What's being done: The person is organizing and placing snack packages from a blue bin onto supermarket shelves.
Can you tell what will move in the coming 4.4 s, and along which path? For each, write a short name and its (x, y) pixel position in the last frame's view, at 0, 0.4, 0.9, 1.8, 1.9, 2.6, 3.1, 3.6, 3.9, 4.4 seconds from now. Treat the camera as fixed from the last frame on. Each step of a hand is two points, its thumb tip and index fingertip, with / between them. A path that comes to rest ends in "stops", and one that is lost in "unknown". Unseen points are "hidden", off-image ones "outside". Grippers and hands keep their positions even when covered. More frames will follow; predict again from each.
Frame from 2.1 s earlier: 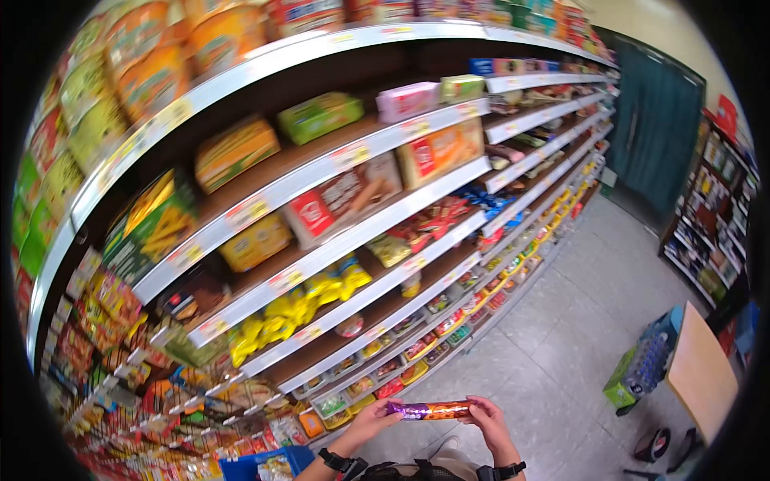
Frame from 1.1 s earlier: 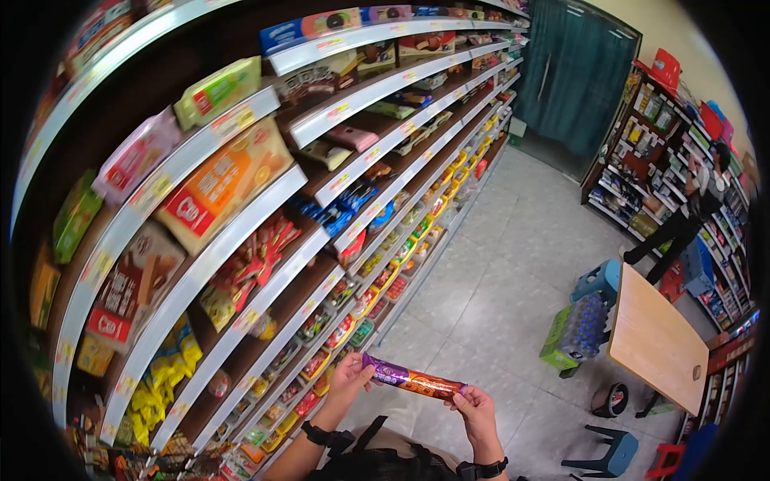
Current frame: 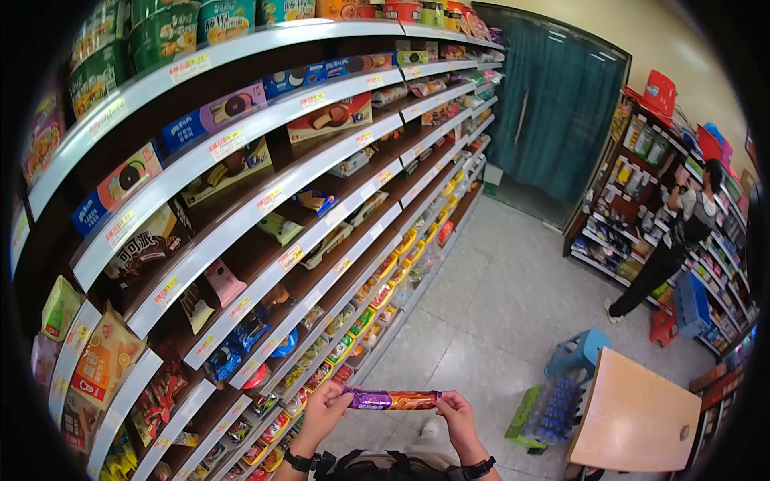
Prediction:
purple and orange cookie pack: (392, 400) (429, 378) (489, 326) (496, 186) (496, 182) (516, 134) (504, 101) (483, 80) (477, 68) hidden
left hand: (351, 399)/(343, 398) (387, 383)/(380, 386) (452, 323)/(448, 329) (478, 183)/(475, 181) (480, 179)/(478, 177) (504, 136)/(502, 131) (499, 104)/(497, 98) (484, 85)/(479, 79) (479, 74)/(473, 68) (476, 75)/(472, 72)
right hand: (438, 400)/(439, 399) (471, 364)/(468, 367) (522, 318)/(519, 318) (515, 189)/(514, 192) (515, 186)/(515, 189) (528, 137)/(527, 138) (515, 105)/(514, 105) (493, 83)/(492, 82) (487, 71)/(484, 68) (483, 77)/(480, 71)

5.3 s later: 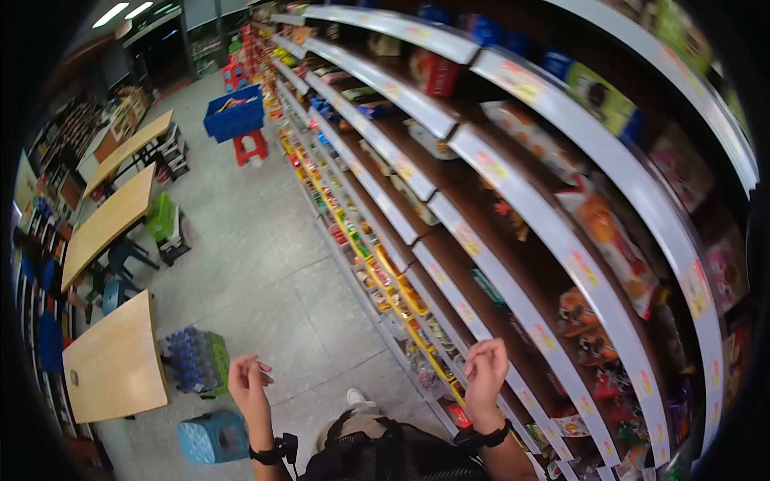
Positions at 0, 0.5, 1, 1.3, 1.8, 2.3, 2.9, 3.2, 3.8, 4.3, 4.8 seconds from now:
red and white biscuit packet: hidden hidden hidden hidden hidden hidden hidden hidden (240, 86) (247, 54) (240, 60)
left hand: (257, 363)/(258, 357) (224, 326)/(227, 324) (160, 224)/(162, 222) (159, 214)/(160, 211) (187, 150)/(188, 149) (205, 117)/(208, 116) (209, 81)/(211, 80) (221, 80)/(223, 81) (237, 85)/(237, 87) (240, 54)/(244, 55) (241, 58)/(243, 61)
right hand: (476, 355)/(480, 353) (356, 275)/(361, 270) (295, 152)/(298, 149) (253, 139)/(255, 137) (237, 101)/(239, 99) (247, 88)/(248, 87) (242, 57)/(243, 56) (255, 64)/(257, 64) (243, 66)/(245, 66) (243, 55)/(246, 57) (233, 62)/(236, 63)

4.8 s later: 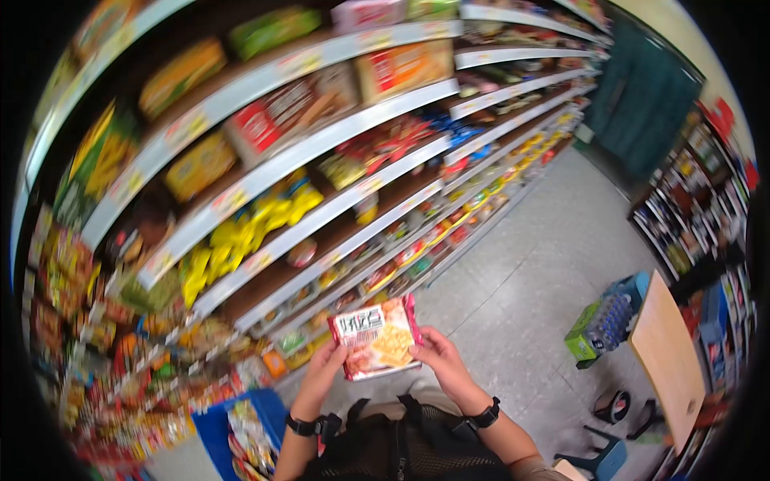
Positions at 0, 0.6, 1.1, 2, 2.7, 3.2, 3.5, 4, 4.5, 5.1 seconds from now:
red and white biscuit packet: (377, 338) (533, 288) (590, 212) (625, 169) (620, 148) (610, 116) (597, 107) (573, 88) (567, 89) (567, 90)
left hand: (347, 350)/(357, 342) (565, 279)/(560, 263) (604, 189)/(599, 184) (644, 152)/(639, 150) (632, 131)/(628, 131) (619, 101)/(615, 100) (609, 93)/(603, 90) (589, 81)/(584, 77) (579, 79)/(575, 78) (577, 81)/(575, 81)
right hand: (415, 349)/(410, 337) (571, 288)/(563, 284) (611, 197)/(607, 198) (647, 159)/(642, 159) (637, 135)/(633, 136) (624, 105)/(621, 105) (612, 100)/(609, 100) (591, 83)/(587, 81) (582, 79)/(579, 76) (582, 79)/(580, 77)

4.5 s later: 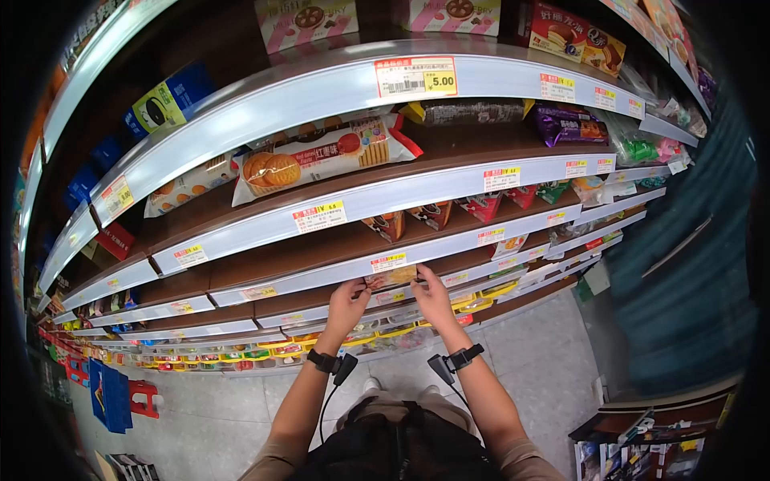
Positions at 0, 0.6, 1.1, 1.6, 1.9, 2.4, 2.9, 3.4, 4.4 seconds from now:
left hand: (368, 290)/(366, 279) (369, 290)/(362, 286) (370, 289)/(364, 287) (370, 288)/(365, 286) (370, 288)/(364, 286) (371, 296)/(365, 287) outside (268, 437)/(274, 437) (270, 465)/(273, 465)
right hand: (413, 282)/(417, 264) (416, 282)/(418, 269) (418, 281)/(419, 270) (413, 281)/(418, 270) (412, 279)/(419, 271) (419, 287)/(424, 275) (495, 450)/(497, 450) (364, 414)/(362, 415) (378, 304)/(397, 294)

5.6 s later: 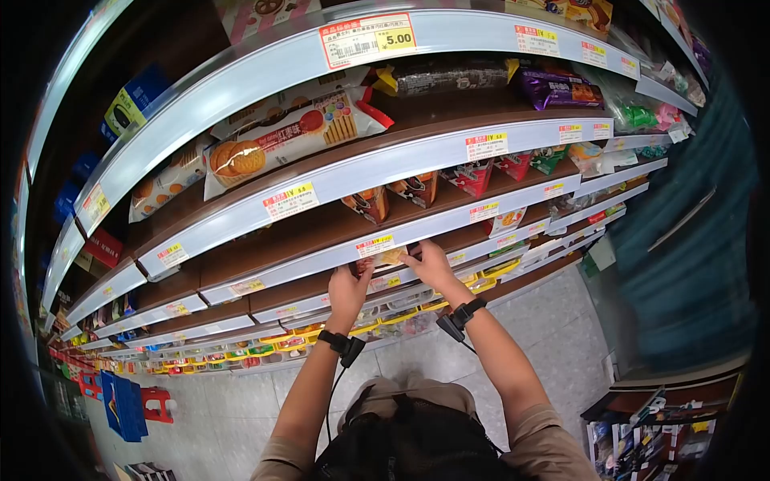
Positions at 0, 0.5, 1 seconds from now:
left hand: (371, 270)/(354, 258) (367, 269)/(355, 268) (314, 330)/(309, 322)
right hand: (401, 258)/(411, 245) (406, 263)/(411, 247) (414, 300)/(417, 285)

